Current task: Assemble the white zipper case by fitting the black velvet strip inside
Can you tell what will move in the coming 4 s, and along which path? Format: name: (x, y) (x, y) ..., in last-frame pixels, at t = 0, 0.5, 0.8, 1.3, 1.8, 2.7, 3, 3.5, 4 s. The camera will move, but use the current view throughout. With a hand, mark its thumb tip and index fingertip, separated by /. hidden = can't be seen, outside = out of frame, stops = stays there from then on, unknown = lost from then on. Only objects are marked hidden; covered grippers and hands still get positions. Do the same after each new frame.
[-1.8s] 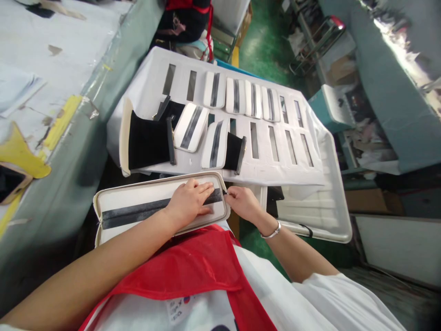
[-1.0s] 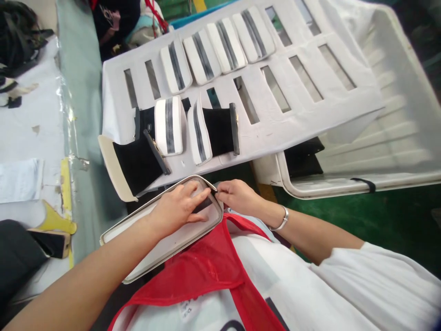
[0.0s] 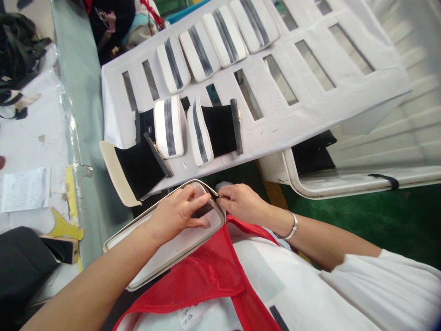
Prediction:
white zipper case with black stripe: (167, 233) (166, 233) (163, 233) (157, 237) (157, 236) (157, 236) (159, 235) (162, 234) (148, 247)
left hand: (205, 222)/(208, 197) (205, 221)/(209, 192) (203, 221)/(204, 200) (202, 222)/(203, 201) (199, 221)/(200, 201) (202, 224)/(200, 201) (202, 224)/(200, 201) (201, 226)/(198, 205) (70, 272)/(82, 259)
right hand: (221, 199)/(226, 208) (221, 199)/(226, 208) (220, 200)/(227, 209) (217, 203)/(225, 209) (211, 202)/(219, 208) (201, 207)/(213, 206) (204, 204)/(214, 197) (202, 210)/(210, 205) (196, 210)/(208, 206)

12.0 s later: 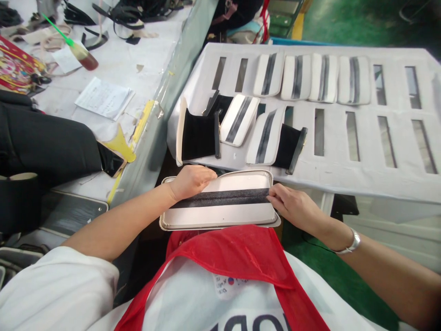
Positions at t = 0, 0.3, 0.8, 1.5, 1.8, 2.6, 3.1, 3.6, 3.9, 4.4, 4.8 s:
left hand: (212, 179)/(217, 179) (209, 184)/(218, 180) (212, 187)/(216, 177) (215, 237)/(215, 226) (213, 229)/(213, 227) (211, 222)/(212, 225) (211, 227)/(212, 228) (211, 222)/(211, 222) (209, 219)/(204, 202) (219, 237)/(223, 232) (220, 235)/(224, 231)
right hand: (270, 197)/(274, 200) (269, 196)/(273, 199) (268, 197)/(270, 198) (268, 197)/(269, 197) (267, 197)/(269, 197) (267, 197)/(269, 197) (221, 228)/(224, 226) (220, 218)/(223, 220) (222, 217)/(226, 211) (232, 225)/(235, 219) (240, 223)/(240, 226)

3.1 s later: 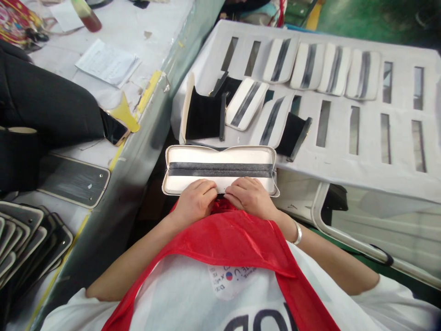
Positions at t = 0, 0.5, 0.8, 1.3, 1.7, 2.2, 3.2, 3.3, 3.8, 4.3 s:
left hand: (216, 195)/(216, 197) (215, 191)/(215, 192) (213, 188)/(210, 172) (223, 204)/(226, 200) (223, 204)/(227, 200) (229, 200)/(234, 195) (243, 200)/(247, 195) (244, 201)/(248, 195) (233, 203)/(234, 191) (181, 195)/(184, 192)
right hand: (226, 196)/(227, 196) (224, 189)/(226, 192) (226, 187)/(231, 183) (236, 195)/(239, 191) (244, 193)/(243, 197) (245, 196)/(247, 194) (263, 194)/(267, 187) (266, 195)/(271, 189) (258, 193)/(256, 184) (209, 191)/(209, 193)

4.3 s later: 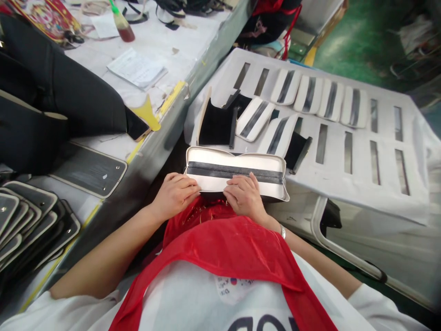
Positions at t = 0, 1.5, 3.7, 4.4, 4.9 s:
left hand: (200, 192)/(201, 190) (203, 184)/(202, 188) (234, 158)/(242, 159) (212, 152)/(216, 153) (209, 152)/(216, 156)
right hand: (226, 191)/(225, 193) (249, 208)/(247, 196) (251, 158)/(255, 156) (240, 155)/(244, 154) (232, 153)/(237, 152)

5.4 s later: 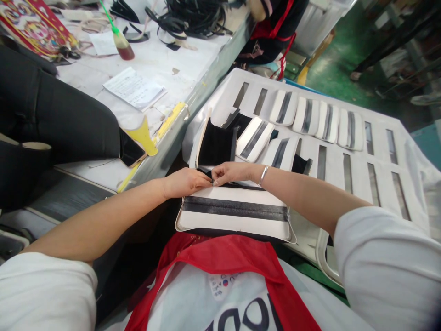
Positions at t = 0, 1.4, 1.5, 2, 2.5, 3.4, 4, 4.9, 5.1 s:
white zipper case with black stripe: (235, 211) (238, 211) (237, 211) (244, 216) (238, 213) (239, 213) (230, 208) (225, 209) (226, 209)
yellow plastic scraper: (143, 136) (143, 136) (143, 136) (143, 136) (143, 136) (289, 198) (296, 221) (290, 223) (290, 223)
left hand: (204, 186)/(211, 190) (198, 188)/(210, 185) (200, 190)/(208, 187) (168, 172)/(167, 156) (150, 154)/(152, 155) (248, 242)/(261, 231) (283, 193)/(282, 194) (296, 185)/(286, 195) (302, 186)/(289, 199)
right hand: (214, 186)/(219, 182) (240, 187)/(248, 186) (223, 185)/(232, 183) (215, 186)/(226, 182) (256, 160)/(258, 165) (296, 199)/(290, 193) (310, 214)/(307, 219) (301, 213)/(301, 217) (304, 214)/(305, 219)

